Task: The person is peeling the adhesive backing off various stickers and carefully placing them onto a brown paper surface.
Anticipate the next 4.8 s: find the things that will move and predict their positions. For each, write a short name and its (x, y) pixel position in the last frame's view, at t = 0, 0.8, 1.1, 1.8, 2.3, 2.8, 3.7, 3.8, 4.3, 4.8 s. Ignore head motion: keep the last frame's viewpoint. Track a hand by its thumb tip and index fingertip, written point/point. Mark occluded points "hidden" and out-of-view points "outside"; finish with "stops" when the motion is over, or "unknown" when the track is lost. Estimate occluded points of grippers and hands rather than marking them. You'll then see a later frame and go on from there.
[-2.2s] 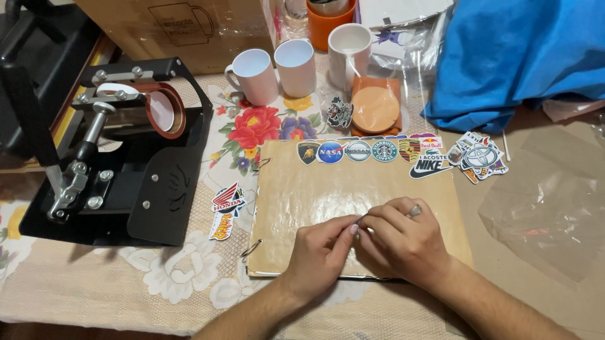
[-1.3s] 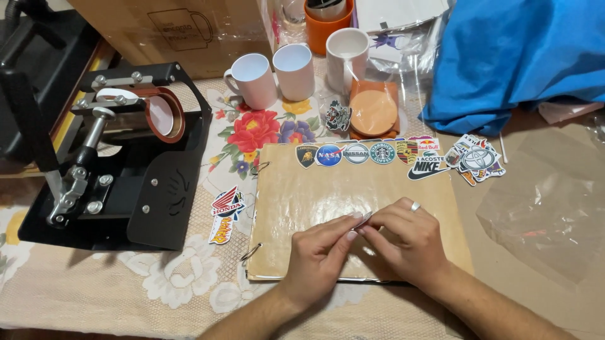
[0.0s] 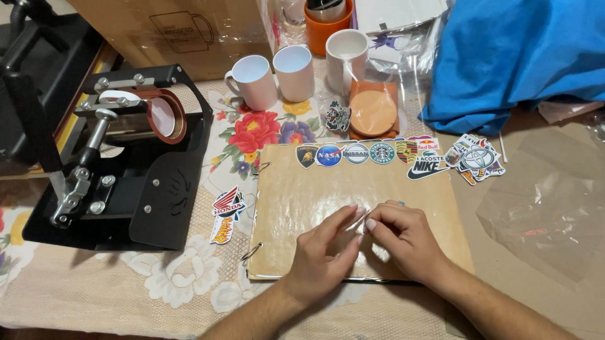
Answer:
round Volkswagen sticker: (359, 220) (240, 200) (237, 201) (231, 204) stops
Nike logo sticker: (426, 169) (426, 169) (426, 169) (426, 169) (427, 167) (415, 154) (362, 196) (364, 196) (367, 202) (357, 210)
left hand: (359, 238)/(353, 207) (234, 213)/(237, 196) (256, 196)/(256, 170) (404, 188)/(392, 189) (409, 168)/(409, 168) (408, 155)/(403, 158) (359, 209)/(368, 193) (360, 208)/(368, 194) (366, 214)/(370, 208) (355, 203)/(359, 214)
right hand: (369, 222)/(369, 234) (411, 186)/(406, 190) (491, 137)/(483, 130) (428, 197)/(447, 201) (430, 205)/(420, 194) (432, 187)/(425, 178) (370, 210)/(367, 194) (373, 209)/(369, 201) (368, 213)/(370, 212) (366, 219)/(372, 219)

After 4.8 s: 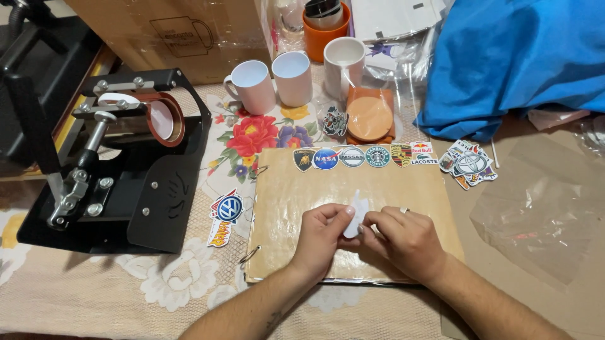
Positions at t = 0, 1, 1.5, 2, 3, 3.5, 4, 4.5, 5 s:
Nike logo sticker: (355, 215) (362, 207) (356, 217) (355, 212) (359, 200) (348, 203) (230, 203) stops
left hand: (353, 209)/(358, 219) (358, 214)/(364, 214) (352, 210)/(353, 224) (334, 199)/(350, 207) (349, 213)/(352, 197) (355, 210)/(346, 205) (221, 223)/(230, 209) (311, 174)/(313, 171) (325, 161)/(331, 155)
right hand: (364, 224)/(371, 225) (366, 219)/(365, 218) (363, 225)/(369, 226) (369, 224)/(374, 222) (400, 198)/(388, 201) (400, 201)/(398, 200) (418, 178)/(407, 168) (414, 174)/(400, 169) (370, 207)/(360, 197)

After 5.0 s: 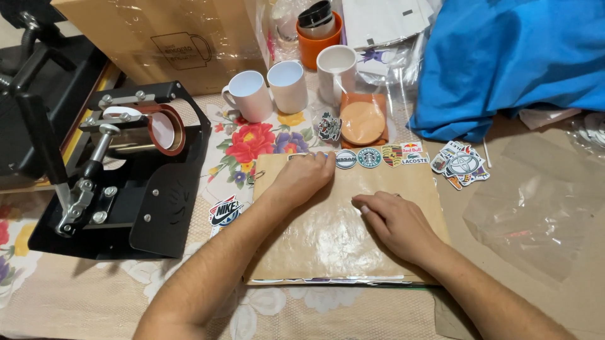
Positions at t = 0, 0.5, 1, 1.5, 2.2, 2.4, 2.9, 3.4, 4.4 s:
blue NASA sticker: (325, 158) (330, 169) (346, 207) (347, 215) (344, 210) (353, 211) (350, 217) (350, 215) (222, 211)
left hand: (320, 165)/(326, 159) (328, 172)/(332, 163) (346, 216)/(349, 202) (347, 218)/(354, 206) (338, 212)/(346, 200) (346, 217)/(357, 206) (343, 217)/(353, 207) (342, 215)/(351, 204) (298, 177)/(297, 173)
right hand: (364, 208)/(354, 199) (364, 204)/(361, 195) (364, 213)/(354, 204) (360, 218)/(362, 216) (377, 205)/(371, 210) (347, 222)/(366, 221) (362, 216)/(364, 220) (380, 201)/(380, 215) (388, 197)/(373, 190)

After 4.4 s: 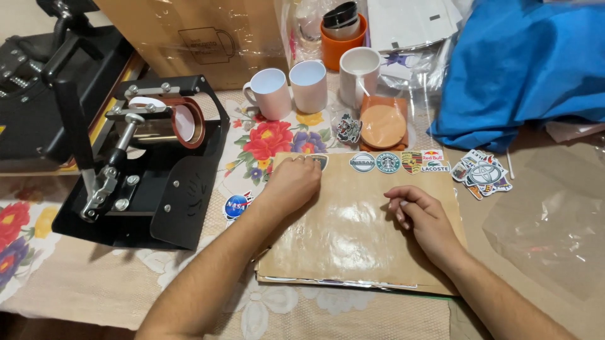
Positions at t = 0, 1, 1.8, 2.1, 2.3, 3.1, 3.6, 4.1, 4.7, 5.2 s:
Lamborghini shield sticker: (319, 162) (361, 203) (365, 223) (364, 221) (364, 221) (372, 222) (368, 221) (364, 222) (373, 228) (487, 175)
left hand: (312, 176)/(311, 172) (355, 211)/(362, 197) (360, 222)/(368, 219) (357, 220)/(364, 219) (356, 220)/(365, 219) (361, 229)/(371, 217) (362, 227)/(368, 217) (360, 223)/(366, 217) (366, 234)/(369, 231) (369, 240)/(376, 233)
right hand: (404, 202)/(389, 194) (374, 222)/(376, 209) (374, 224)/(377, 224) (372, 225)/(375, 224) (373, 224)/(373, 223) (364, 236)/(379, 235) (373, 227)/(371, 232) (377, 227)/(378, 237) (383, 218)/(402, 211) (486, 171)/(516, 165)

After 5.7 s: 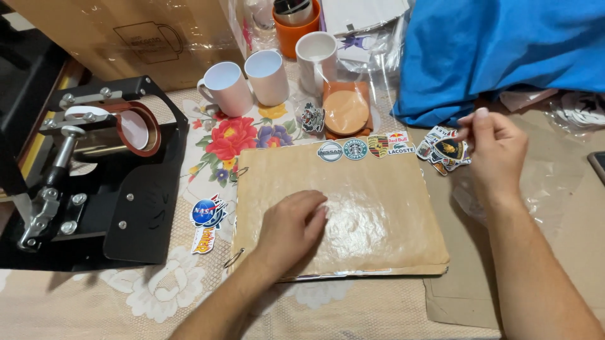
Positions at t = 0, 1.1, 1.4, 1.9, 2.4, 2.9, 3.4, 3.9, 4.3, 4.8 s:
round Nissan sticker: (330, 151) (315, 135) (327, 171) (334, 199) (329, 203) (334, 202) (330, 204) (338, 197) (339, 206) (333, 203)
left hand: (323, 210)/(325, 205) (312, 137)/(313, 135) (329, 178)/(326, 168) (333, 204)/(339, 194) (322, 196)/(330, 196) (331, 201)/(337, 198) (325, 199)/(333, 198) (339, 206)/(340, 192) (338, 208)/(341, 201) (327, 198)/(332, 197)
right hand: (480, 109)/(461, 123) (356, 189)/(351, 177) (358, 183)/(359, 180) (349, 199)/(342, 199) (347, 210)/(346, 208) (345, 204)/(342, 204) (342, 209)/(343, 210) (345, 202)/(345, 199) (343, 208)/(344, 209) (343, 213)/(343, 213)

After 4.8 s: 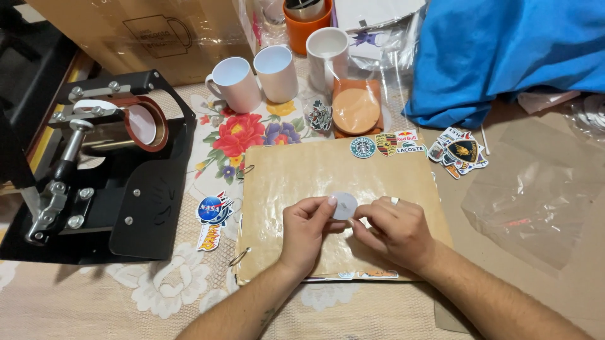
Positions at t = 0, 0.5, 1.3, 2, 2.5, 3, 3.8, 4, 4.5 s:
round Nissan sticker: (343, 206) (346, 206) (340, 195) (451, 149) (458, 148) stops
round Starbucks sticker: (363, 146) (363, 146) (363, 146) (363, 146) (363, 146) (370, 142) (350, 192) (352, 193) (350, 203)
left hand: (337, 200)/(342, 200) (343, 204)/(347, 201) (331, 198)/(332, 188) (350, 220)/(355, 212) (368, 166)/(369, 148) (367, 150)/(377, 140) (346, 200)/(350, 183) (345, 200)/(350, 185) (346, 202)/(357, 196)
right hand: (353, 217)/(353, 216) (353, 210)/(348, 208) (392, 186)/(383, 185) (459, 137)/(467, 150) (377, 174)/(377, 164) (378, 177)/(378, 162) (358, 200)/(354, 194) (359, 199)/(357, 200) (357, 205)/(363, 205)

